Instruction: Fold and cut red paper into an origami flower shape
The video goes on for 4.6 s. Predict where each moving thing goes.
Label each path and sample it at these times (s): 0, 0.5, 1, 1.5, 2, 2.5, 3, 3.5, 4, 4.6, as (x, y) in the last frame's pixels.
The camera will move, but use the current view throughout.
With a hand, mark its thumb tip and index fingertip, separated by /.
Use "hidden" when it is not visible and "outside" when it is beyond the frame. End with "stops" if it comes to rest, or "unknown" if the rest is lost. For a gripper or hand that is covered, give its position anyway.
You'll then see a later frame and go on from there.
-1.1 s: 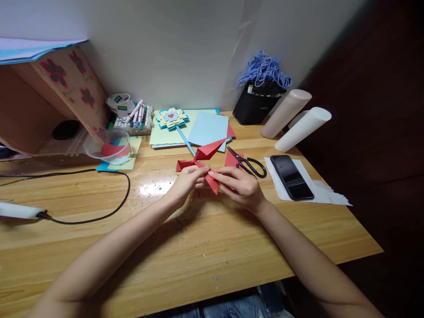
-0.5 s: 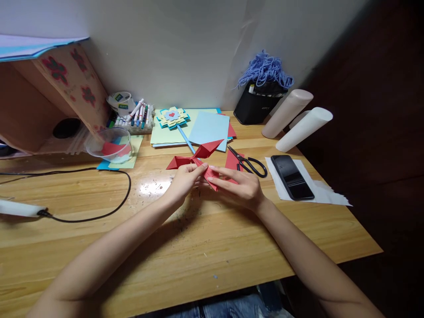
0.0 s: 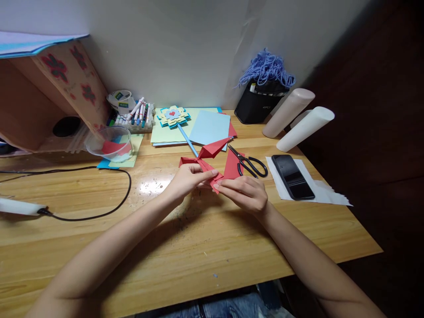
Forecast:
red folded paper origami: (203, 163) (205, 166) (206, 166) (209, 166) (209, 167) (210, 170) (212, 165) (207, 159) (213, 160) (211, 163)
left hand: (221, 171)/(218, 177) (222, 175)/(220, 174) (213, 165)/(216, 173) (216, 167)/(221, 170) (217, 172)/(215, 173) (217, 175)/(215, 174) (217, 176)/(217, 171) (209, 155)/(219, 160) (215, 162)/(221, 161) (212, 162)/(215, 166)
right hand: (225, 188)/(215, 189) (222, 186)/(216, 188) (222, 180)/(217, 179) (223, 169)/(227, 172) (218, 175)/(226, 169) (214, 179)/(216, 173) (220, 175)/(218, 169) (224, 173)/(224, 167) (230, 164)/(232, 161) (230, 169)/(230, 166)

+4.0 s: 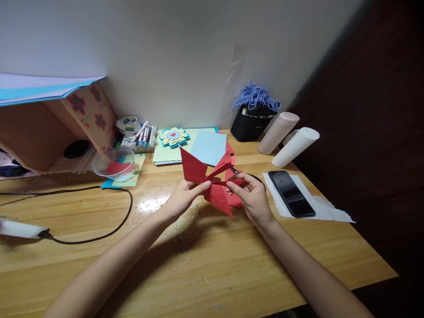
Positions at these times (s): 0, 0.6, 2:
red folded paper origami: (211, 179) (209, 183) (204, 199)
left hand: (212, 182)/(219, 181) (210, 182)/(213, 185) (208, 196)/(201, 203)
right hand: (227, 183)/(229, 180) (227, 187)/(227, 185) (213, 199)/(212, 201)

